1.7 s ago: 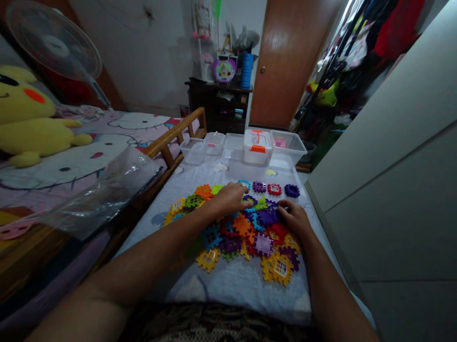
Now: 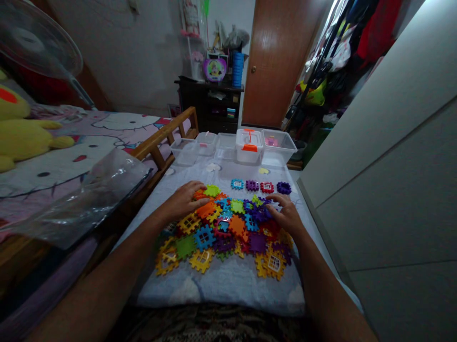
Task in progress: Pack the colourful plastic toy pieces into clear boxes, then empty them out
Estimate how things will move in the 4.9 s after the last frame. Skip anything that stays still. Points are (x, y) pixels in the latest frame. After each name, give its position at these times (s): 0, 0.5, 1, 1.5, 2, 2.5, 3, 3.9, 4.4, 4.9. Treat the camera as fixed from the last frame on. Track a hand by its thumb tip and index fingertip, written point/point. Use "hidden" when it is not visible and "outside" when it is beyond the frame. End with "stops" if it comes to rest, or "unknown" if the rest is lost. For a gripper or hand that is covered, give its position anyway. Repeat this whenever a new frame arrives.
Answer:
dark indigo toy tile: (260, 215) (260, 215) (262, 216) (259, 217) (290, 184) (284, 185) stops
yellow window toy tile: hidden hidden hidden hidden hidden hidden hidden hidden (168, 207) (172, 197)
left hand: (210, 200)/(209, 192) (184, 193)/(185, 193) (184, 195)/(185, 195) (171, 188)/(180, 192) (172, 189)/(180, 193) (172, 189)/(180, 193) (173, 190)/(180, 194) (178, 192)/(183, 195) (172, 217)/(175, 204) (179, 206)/(177, 191)
right hand: (267, 205)/(265, 200) (257, 209)/(252, 193) (267, 225)/(252, 210) (261, 228)/(251, 212) (285, 193)/(284, 181) (284, 192)/(282, 182) (283, 192)/(281, 179) (280, 196)/(280, 188) (273, 201)/(272, 199) (274, 201)/(273, 198)

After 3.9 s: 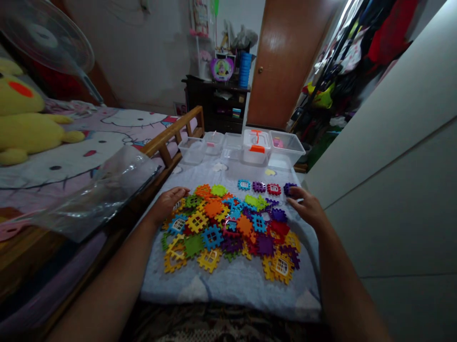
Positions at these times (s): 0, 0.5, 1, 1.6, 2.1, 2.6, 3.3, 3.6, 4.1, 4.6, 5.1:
yellow window toy tile: hidden (177, 205) (181, 195) (183, 192) (183, 188) (179, 191) (180, 190) hidden hidden hidden hidden
solid yellow toy tile: hidden hidden hidden hidden hidden hidden (171, 210) (190, 200) (191, 201) (191, 202) (179, 190)
left hand: (188, 190)/(191, 193) (181, 215)/(183, 202) (188, 204)/(185, 189) (185, 197)/(188, 188) (176, 189)/(182, 188) (172, 201)/(180, 195) (170, 208)/(171, 206) (185, 200)/(187, 200) (194, 210)/(194, 198) (194, 212)/(194, 197) (179, 198)/(181, 186)
right hand: (288, 198)/(287, 191) (281, 203)/(279, 201) stops

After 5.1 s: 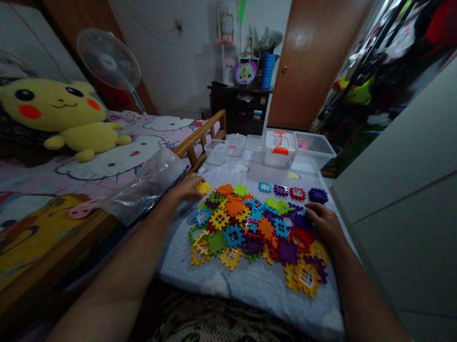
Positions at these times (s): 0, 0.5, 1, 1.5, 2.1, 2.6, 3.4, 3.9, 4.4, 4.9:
solid yellow toy tile: (204, 188) (206, 188) (212, 180) (252, 176) (252, 184) stops
lime green toy tile: (241, 190) (241, 190) (241, 190) (241, 190) (241, 190) (241, 190) (241, 190) (242, 190) (240, 189) (247, 198)
left hand: (203, 196)/(205, 184) (203, 194)/(211, 187) (212, 187)/(214, 179) (249, 184)/(251, 176) (248, 190)/(251, 184) (241, 193)/(240, 184) (244, 202)/(247, 198) (239, 193)/(239, 188) (234, 195)/(240, 182) (239, 206)/(248, 199)

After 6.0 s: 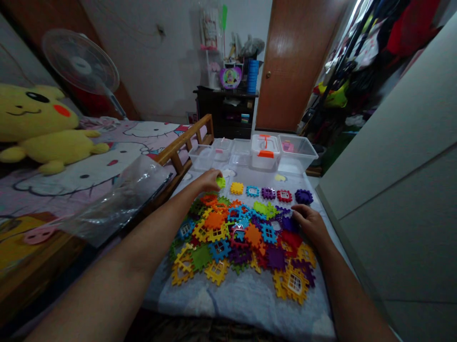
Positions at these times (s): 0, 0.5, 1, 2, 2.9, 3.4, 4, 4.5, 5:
orange toy tile: (209, 199) (209, 199) (209, 199) (211, 196) (221, 205) (223, 202) (227, 205) (221, 197) (224, 205)
left hand: (216, 189)/(221, 178) (216, 193)/(223, 184) (216, 192)/(224, 179) (209, 199)/(212, 196) (218, 212)/(221, 206) (218, 211)/(227, 204) (224, 215)/(222, 212) (218, 208)/(220, 197) (221, 212)/(216, 207)

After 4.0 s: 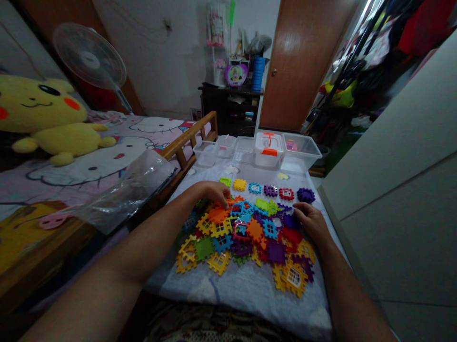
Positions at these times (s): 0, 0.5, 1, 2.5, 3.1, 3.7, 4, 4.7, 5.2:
orange toy tile: (230, 200) (224, 192) (227, 200) (226, 195) (211, 179) stops
left hand: (227, 210)/(225, 207) (221, 203)/(224, 192) (224, 207)/(219, 202) (219, 202)/(225, 192) (209, 185)/(212, 177) (209, 186)/(210, 183) (209, 186)/(212, 181) (206, 184)/(208, 170) (201, 188)/(202, 188)

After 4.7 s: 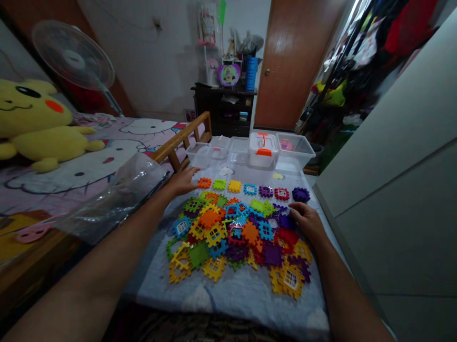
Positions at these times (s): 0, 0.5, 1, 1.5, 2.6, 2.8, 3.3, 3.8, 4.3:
green lattice toy tile: (193, 205) (193, 205) (192, 202) (187, 200) (193, 209) (193, 209) (199, 198) (204, 196) hidden
left hand: (200, 186)/(202, 172) (194, 191)/(196, 191) (198, 207)/(199, 196) (196, 202)/(193, 194) (185, 198)/(188, 193) (188, 203)/(195, 196) (204, 200)/(205, 194) (205, 203)/(209, 197) (205, 202)/(212, 200)

